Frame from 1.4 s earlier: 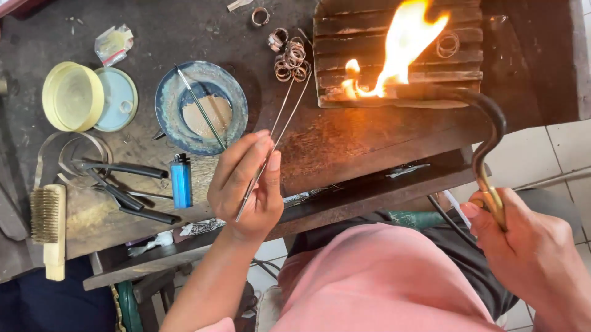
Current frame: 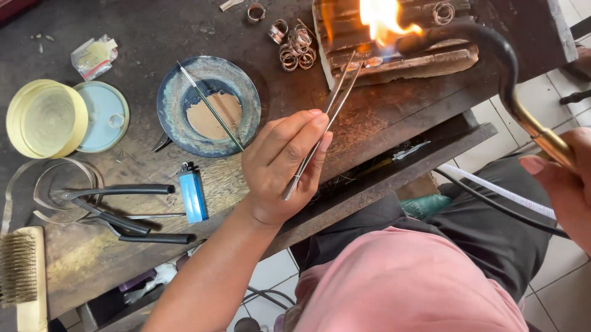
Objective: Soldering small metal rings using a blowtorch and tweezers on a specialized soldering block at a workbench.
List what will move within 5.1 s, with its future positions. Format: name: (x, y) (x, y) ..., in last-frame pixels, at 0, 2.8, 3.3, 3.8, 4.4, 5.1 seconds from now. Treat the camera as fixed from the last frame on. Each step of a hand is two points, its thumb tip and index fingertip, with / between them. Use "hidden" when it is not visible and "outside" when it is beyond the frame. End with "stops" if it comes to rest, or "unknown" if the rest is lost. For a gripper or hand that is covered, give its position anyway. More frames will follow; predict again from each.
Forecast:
metal tweezers: (322, 126) (317, 99) (324, 107) (327, 110) (329, 111) (324, 113)
curved blowtorch with brass handle: (508, 69) hidden (536, 82) (530, 86) (520, 87) (500, 90)
left hand: (327, 135)/(327, 122) (322, 116)/(318, 98) (324, 120)/(322, 103) (329, 124)/(326, 108) (331, 125)/(330, 107) (326, 125)/(325, 110)

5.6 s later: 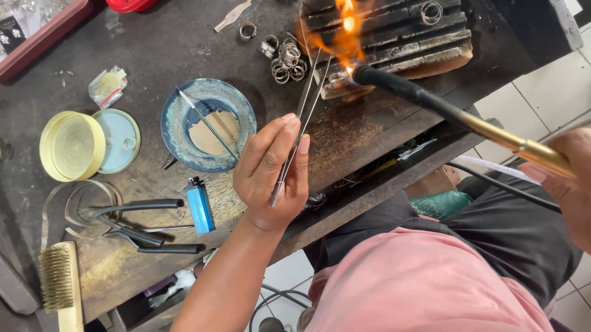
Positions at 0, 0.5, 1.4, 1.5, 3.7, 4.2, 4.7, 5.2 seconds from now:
metal tweezers: (299, 129) (301, 129) (324, 131) (325, 130) (299, 128) (303, 124) (304, 125) (326, 135)
curved blowtorch with brass handle: (462, 118) (461, 106) (546, 89) (538, 90) (499, 90) (497, 92) (551, 67) (573, 56)
left hand: (304, 139)/(298, 127) (305, 140)/(299, 125) (326, 141)/(326, 129) (327, 140)/(327, 127) (307, 136)/(299, 124) (307, 135)/(301, 122) (308, 136)/(303, 121) (331, 144)/(325, 133)
right hand: (527, 163)/(548, 159) (520, 160)/(543, 152) (520, 189)/(534, 189) (518, 187)/(529, 193) (572, 174)/(561, 167) (565, 171)/(555, 166) (541, 175)/(557, 190) (536, 170)/(543, 174)

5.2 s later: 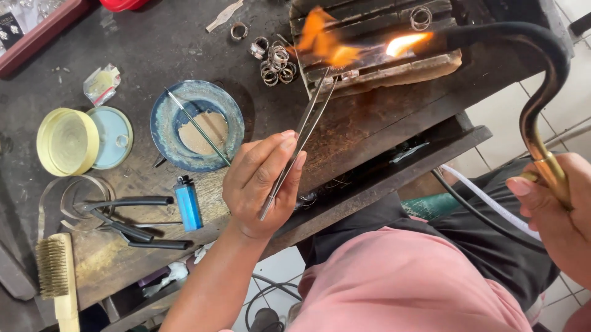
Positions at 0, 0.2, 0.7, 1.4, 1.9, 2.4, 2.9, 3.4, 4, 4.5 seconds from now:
metal tweezers: (297, 146) (322, 145) (334, 132) (365, 129) (364, 134) (360, 135) (354, 137) (359, 138) (355, 149) (357, 142)
curved blowtorch with brass handle: (558, 68) (558, 67) (560, 61) (571, 64) (563, 69) (557, 72) (554, 76) (553, 75) (546, 79) (542, 79)
small silver ring: (349, 75) (352, 75) (354, 72) (377, 65) (378, 67) (380, 68) (379, 68) (376, 68) (380, 67) (383, 66)
left hand: (303, 154)/(295, 145) (325, 152)/(323, 145) (337, 139)/(340, 135) (364, 134)/(372, 130) (365, 138)/(371, 137) (362, 141)/(365, 137) (356, 141)/(360, 137) (362, 142)/(367, 136) (360, 156)/(359, 148) (358, 147)/(359, 140)
right hand: (515, 183)/(523, 186) (523, 176)/(528, 183) (526, 169)/(531, 173) (536, 171)/(538, 176) (531, 173)/(537, 180) (530, 175)/(534, 184) (529, 177)/(533, 185) (528, 177)/(533, 183) (524, 176)/(530, 189) (522, 178)/(527, 189)

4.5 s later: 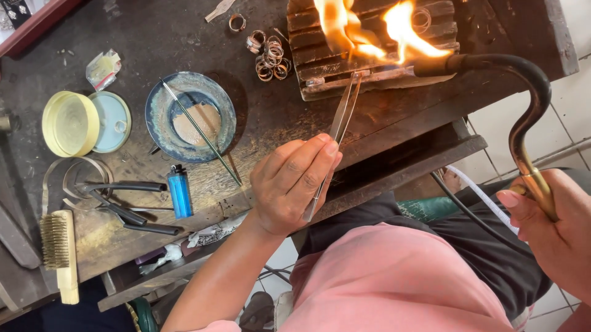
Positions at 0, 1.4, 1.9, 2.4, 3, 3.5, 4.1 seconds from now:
metal tweezers: (332, 148) (257, 156) (255, 155) (256, 150) stops
curved blowtorch with brass handle: (539, 92) hidden hidden (568, 84) (549, 95) (556, 96) (565, 96)
small silver ring: (362, 74) hidden (340, 86) stops
left hand: (335, 152)/(334, 147) (263, 166)/(255, 155) (260, 165)/(256, 152) stops

